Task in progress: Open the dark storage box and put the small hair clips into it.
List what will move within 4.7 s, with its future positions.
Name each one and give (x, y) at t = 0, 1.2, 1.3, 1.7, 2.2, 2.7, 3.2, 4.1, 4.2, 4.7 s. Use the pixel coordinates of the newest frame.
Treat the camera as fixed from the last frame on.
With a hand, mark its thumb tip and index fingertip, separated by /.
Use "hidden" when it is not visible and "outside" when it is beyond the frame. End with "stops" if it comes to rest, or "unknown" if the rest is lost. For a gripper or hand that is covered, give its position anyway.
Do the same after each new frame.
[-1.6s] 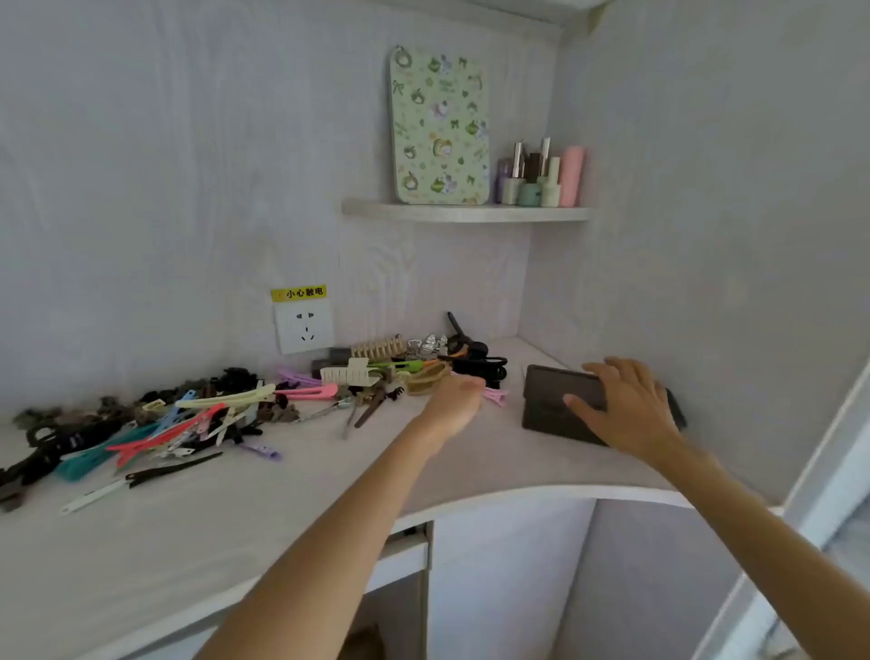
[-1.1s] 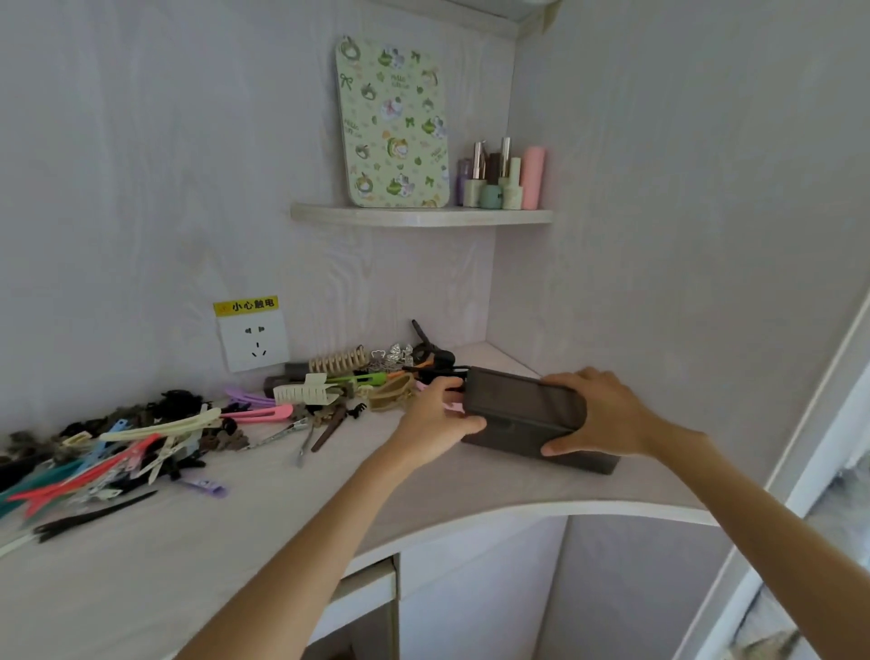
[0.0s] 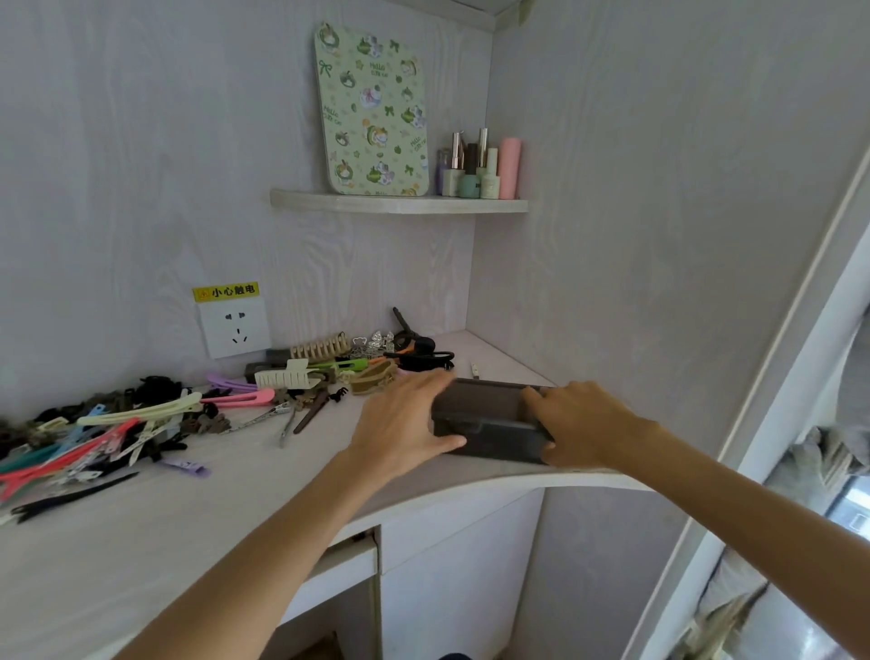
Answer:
dark translucent storage box: (495, 422) (510, 404) (513, 402) (511, 405) (511, 405) (511, 405) (511, 405) (408, 375) (401, 369) (410, 366)
tiny black claw clip: hidden (408, 406) (408, 406) (390, 399) (386, 399) (388, 393) hidden hidden hidden hidden
small black hair clip: hidden hidden hidden (424, 368) (425, 379) (414, 345) (491, 400) hidden hidden hidden
large cream rectangular claw clip: (287, 377) (287, 377) (287, 377) (287, 377) (287, 377) (287, 377) (287, 377) (287, 377) (287, 377) (223, 378)
left hand: (468, 432)/(456, 370) (418, 393)/(410, 382) (418, 413)/(414, 392) (396, 398)/(393, 386) (391, 394)/(386, 387) (395, 392)/(389, 385) (455, 396)/(447, 382) (380, 386)/(363, 383) (382, 382)/(368, 381) (279, 389)/(288, 372)
right hand: (532, 434)/(520, 394) (501, 354)/(484, 328) (477, 340)/(461, 322) (426, 338)/(427, 335) (415, 376)/(421, 359) (406, 356)/(409, 341) (490, 379)/(488, 365) (444, 376)/(427, 371) (444, 367)/(423, 364) (336, 402)/(314, 391)

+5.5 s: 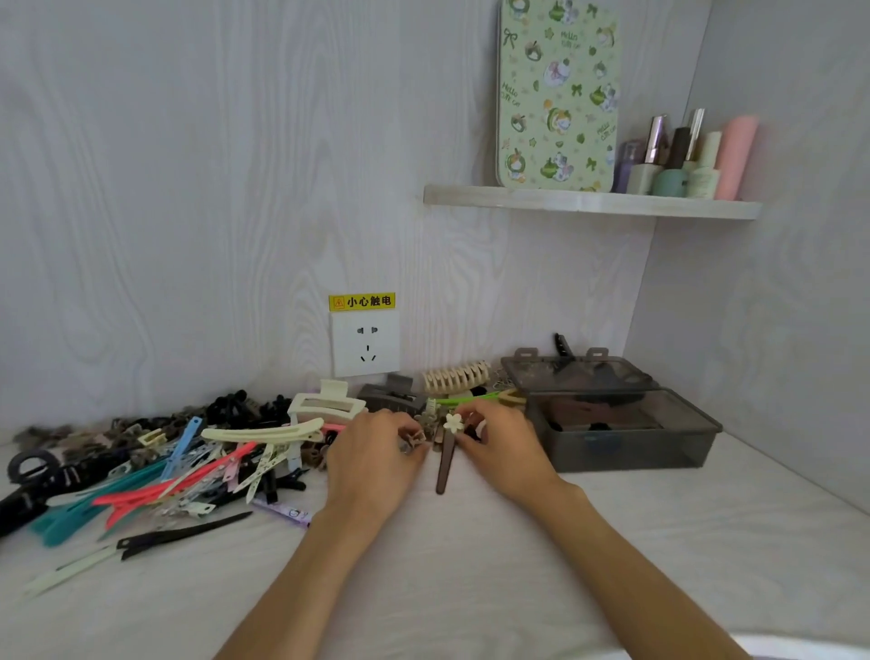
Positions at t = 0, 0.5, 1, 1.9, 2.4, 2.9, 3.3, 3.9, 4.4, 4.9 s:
cream flower clip: (453, 423) (599, 361) (537, 371) hidden hidden hidden hidden hidden hidden hidden
small taupe claw clip: (412, 441) (503, 389) (463, 372) hidden hidden hidden hidden hidden hidden hidden
small beige claw clip: hidden hidden hidden (429, 423) (434, 412) (436, 391) (547, 373) (555, 424) hidden hidden
small beige flower clip: hidden hidden hidden hidden hidden hidden (413, 407) (391, 345) (560, 400) (535, 422)
small cream claw clip: hidden hidden hidden hidden hidden hidden (430, 407) (425, 386) (585, 393) hidden
left hand: (428, 429)/(423, 417) (525, 395)/(518, 371) (474, 368)/(459, 353) (385, 417)/(397, 414) (428, 424)/(419, 406) (408, 422)/(406, 409) (408, 408)/(407, 400) (387, 354)/(383, 348) (562, 403)/(559, 396) (505, 388)/(505, 382)
right hand: (454, 427)/(454, 407) (599, 369)/(611, 346) (534, 379)/(542, 354) (456, 426)/(455, 390) (435, 425)/(422, 397) (432, 391)/(433, 381) (542, 367)/(547, 356) (448, 389)/(433, 387) (588, 387)/(590, 384) (561, 395)/(559, 382)

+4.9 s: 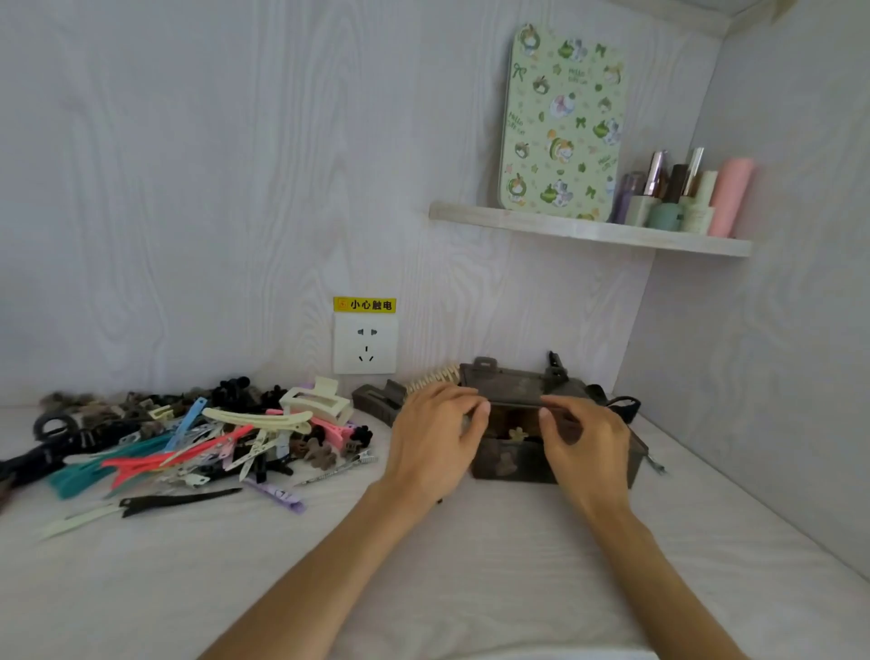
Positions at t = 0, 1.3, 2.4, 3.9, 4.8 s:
small black claw clip: (349, 446) (305, 448) hidden hidden hidden
small black claw clip: (362, 435) (376, 447) hidden hidden hidden
small brown flower clip: hidden hidden (328, 457) (332, 449) (496, 411)
left hand: (487, 399)/(490, 394) (322, 466)/(341, 436) (518, 417)/(508, 376) (266, 477)/(282, 456) (294, 459)/(310, 439)
right hand: (543, 411)/(543, 398) (360, 445)/(351, 431) (553, 412)/(542, 404) (319, 457)/(306, 433) (486, 419)/(484, 399)

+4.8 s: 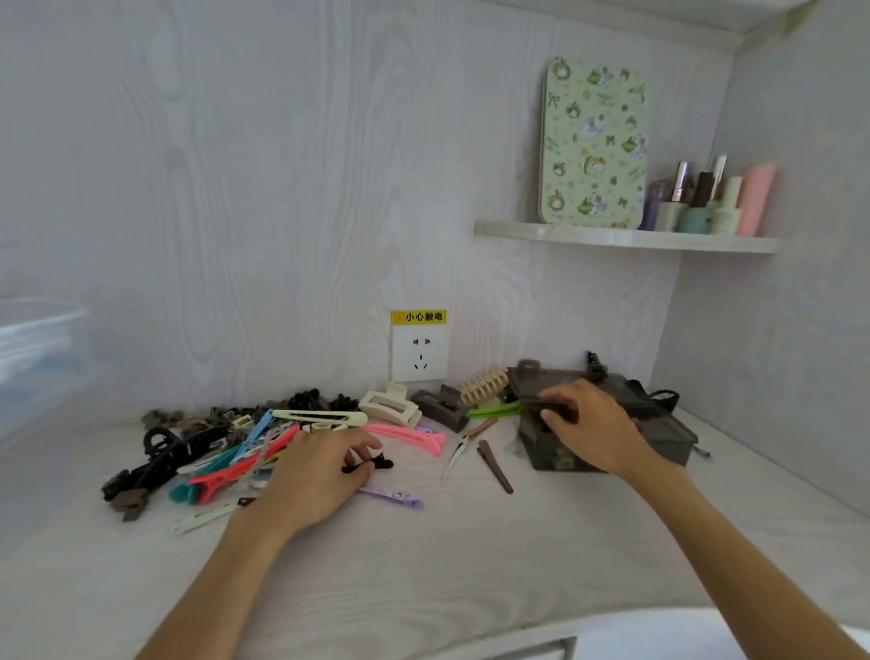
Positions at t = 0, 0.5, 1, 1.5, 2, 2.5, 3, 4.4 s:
small dark brown claw clip: hidden hidden hidden hidden (224, 423) (235, 424) (264, 360) hidden
small gray-brown claw clip: hidden hidden hidden hidden (251, 416) (257, 419) (322, 378) hidden
long coral hair clip: (242, 465) (242, 465) (318, 454) stops
left hand: (376, 458)/(386, 439) (201, 423)/(209, 419) (224, 429)/(236, 440) (217, 408)/(234, 371) (226, 425)/(236, 413) (226, 428)/(237, 410) (269, 367)/(262, 349) (204, 408)/(212, 388)
right hand: (542, 414)/(537, 397) (280, 463)/(271, 423) (316, 410)/(330, 421) (281, 413)/(296, 407) (238, 425)/(242, 389) (263, 426)/(260, 424) (311, 392)/(311, 362) (333, 414)/(302, 405)

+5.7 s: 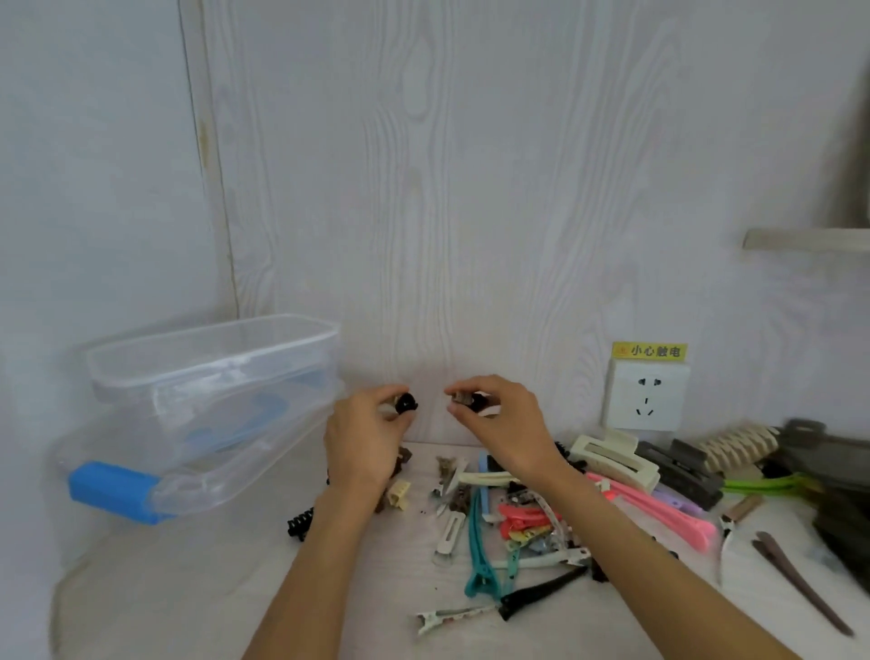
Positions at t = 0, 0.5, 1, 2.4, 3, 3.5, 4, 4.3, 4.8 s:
small black claw clip: (405, 403) (718, 459) hidden hidden hidden hidden hidden hidden hidden
small dark claw clip: (470, 401) outside hidden hidden hidden hidden hidden hidden hidden
small brown claw clip: hidden (541, 451) (541, 451) (445, 414) (757, 437) hidden hidden hidden hidden
rounded black claw clip: hidden (515, 451) (515, 451) (504, 417) outside hidden hidden hidden hidden
black flower claw clip: hidden hidden hidden hidden (554, 450) (554, 450) (554, 450) (528, 452) (556, 455)
left hand: (414, 408)/(407, 381) (741, 479)/(736, 440) outside/(835, 449) (462, 424)/(452, 406) (827, 476)/(804, 438) outside/(869, 449) (514, 453)/(526, 454) (474, 463)/(469, 468) (540, 465)/(534, 460)
right hand: (449, 402)/(443, 388) outside outside (507, 420)/(490, 392) outside outside (635, 436)/(594, 416) (538, 448)/(526, 443) (569, 460)/(542, 451)

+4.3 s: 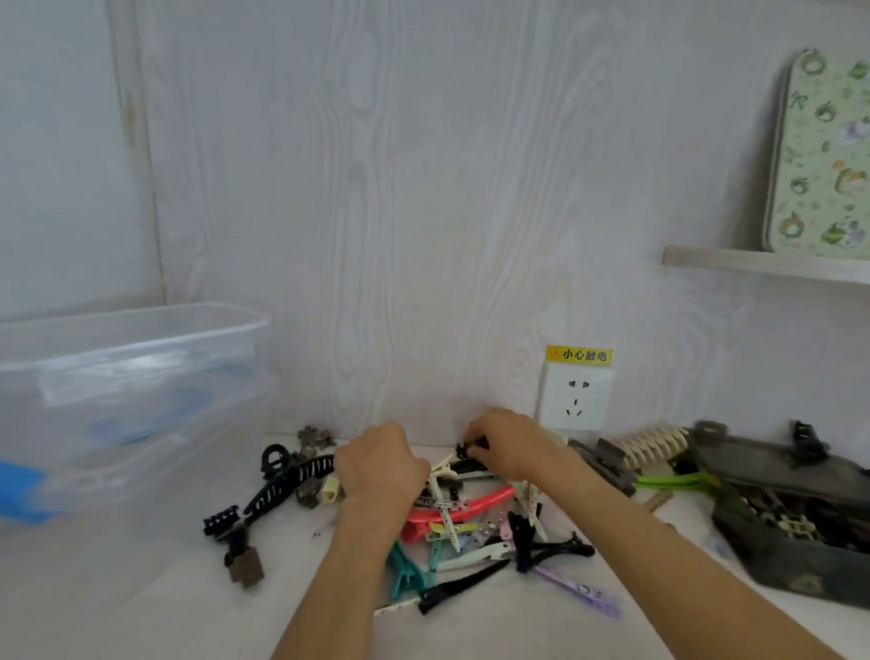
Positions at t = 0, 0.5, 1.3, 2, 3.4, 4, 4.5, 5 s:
mini black claw clip: (470, 453) (472, 458) (556, 430) (631, 472) hidden hidden hidden hidden
black flower claw clip: (466, 449) (492, 453) (731, 465) (804, 509) hidden hidden hidden hidden
small gray flower clip: hidden hidden hidden hidden (398, 452) (423, 431) (461, 427) (429, 434)
small taupe flower clip: (315, 438) (315, 438) (315, 438) (315, 438) hidden (328, 432) (344, 436) (346, 414)
long black toothed hair clip: (288, 484) (288, 484) (288, 484) (288, 484) (312, 430) (387, 456) stops
left hand: (409, 459)/(405, 464) (475, 462)/(470, 457) (568, 438)/(574, 419) (663, 473)/(678, 458) (292, 431)/(314, 404) (304, 441)/(329, 407) (354, 439)/(338, 427) (351, 411)/(347, 401)
right hand: (475, 445)/(465, 440) (504, 457)/(480, 449) (722, 480)/(715, 445) (821, 523)/(795, 475) (379, 460)/(373, 461) (421, 437)/(410, 415) (456, 431)/(442, 412) (416, 436)/(414, 419)

